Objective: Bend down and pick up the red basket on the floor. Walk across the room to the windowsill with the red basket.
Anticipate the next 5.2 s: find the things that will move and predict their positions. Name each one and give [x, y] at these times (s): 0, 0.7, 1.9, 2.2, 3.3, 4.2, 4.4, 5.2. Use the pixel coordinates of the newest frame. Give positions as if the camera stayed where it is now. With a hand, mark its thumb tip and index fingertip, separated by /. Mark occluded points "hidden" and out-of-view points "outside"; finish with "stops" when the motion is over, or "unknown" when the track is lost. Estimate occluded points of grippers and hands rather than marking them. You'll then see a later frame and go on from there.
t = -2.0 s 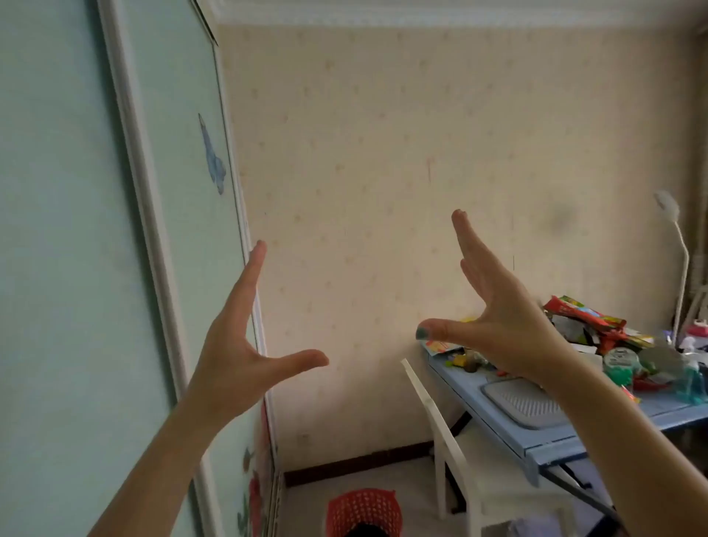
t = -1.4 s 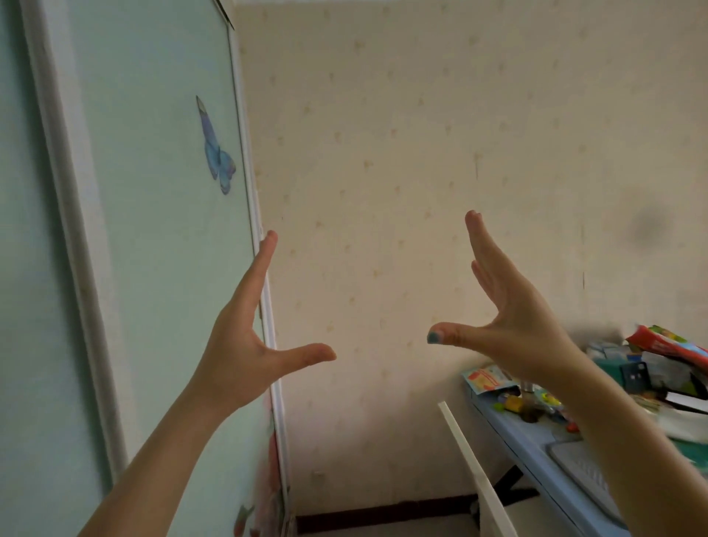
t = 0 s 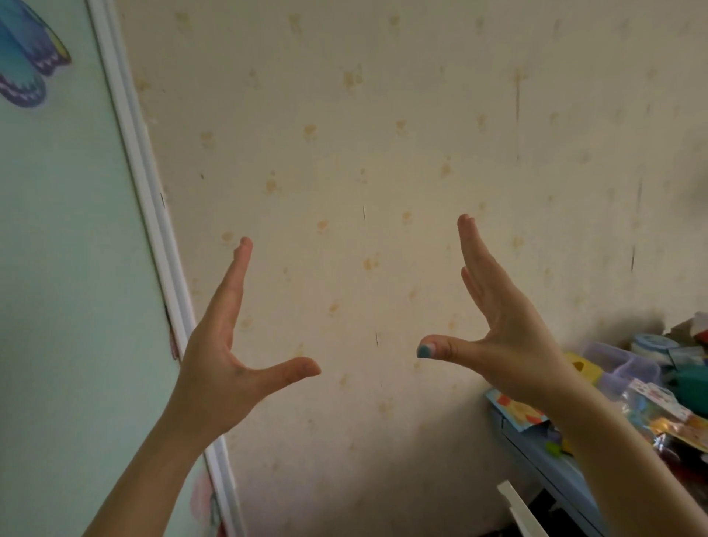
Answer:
left hand: [322, 370]/[255, 239] [338, 406]/[296, 337] outside outside outside outside outside outside
right hand: [419, 351]/[465, 214] [387, 396]/[412, 320] outside outside outside outside outside outside

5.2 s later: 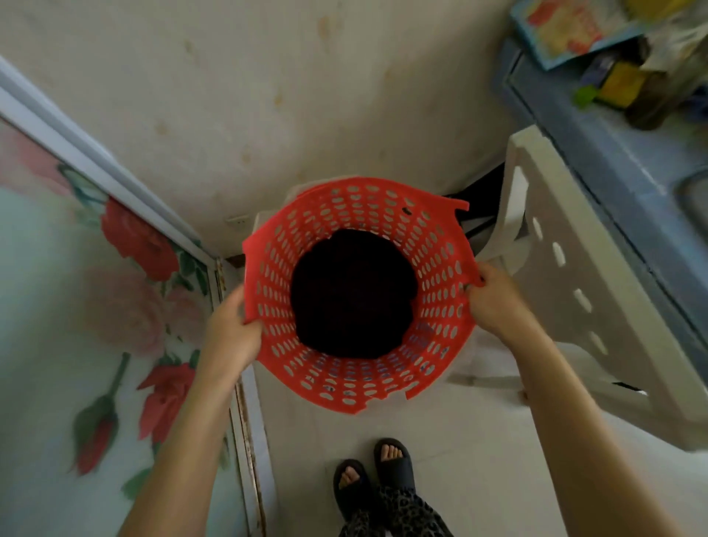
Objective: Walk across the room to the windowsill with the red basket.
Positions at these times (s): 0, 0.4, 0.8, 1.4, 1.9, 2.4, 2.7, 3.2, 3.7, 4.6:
red plastic basket with dark contents: [361, 293] [390, 329] [391, 508] outside hidden hidden hidden hidden hidden hidden
left hand: [275, 315]/[283, 288] [238, 337]/[258, 287] [212, 429]/[233, 410] outside outside unknown
right hand: [455, 279]/[447, 281] [531, 301]/[518, 296] [583, 444]/[557, 395] outside outside unknown

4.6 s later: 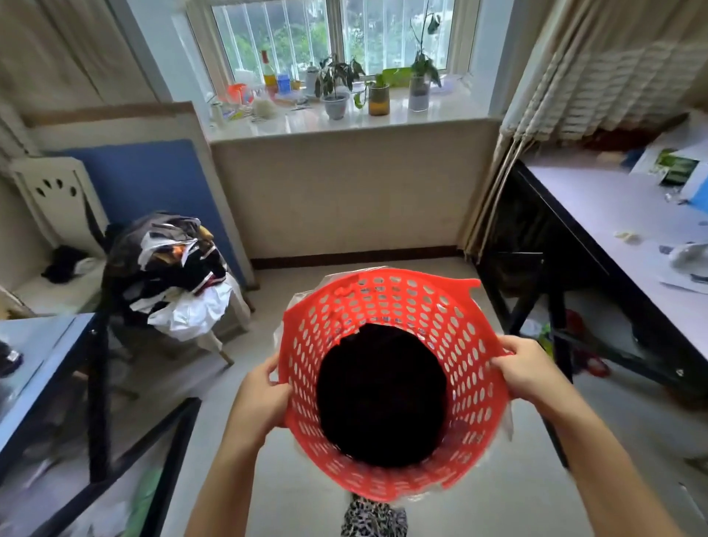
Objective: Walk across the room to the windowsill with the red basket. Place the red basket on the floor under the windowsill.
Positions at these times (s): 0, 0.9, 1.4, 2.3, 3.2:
red plastic basket with dark contents: [392, 383] [378, 192] [380, 168] [381, 220] [379, 265]
left hand: [296, 388]/[299, 353] [331, 194]/[343, 175] [341, 177]/[352, 158] [351, 229]/[355, 216] [354, 266]/[352, 259]
right hand: [489, 356]/[470, 349] [429, 193]/[417, 179] [415, 162]/[409, 163] [410, 219]/[405, 211] [406, 267]/[405, 265]

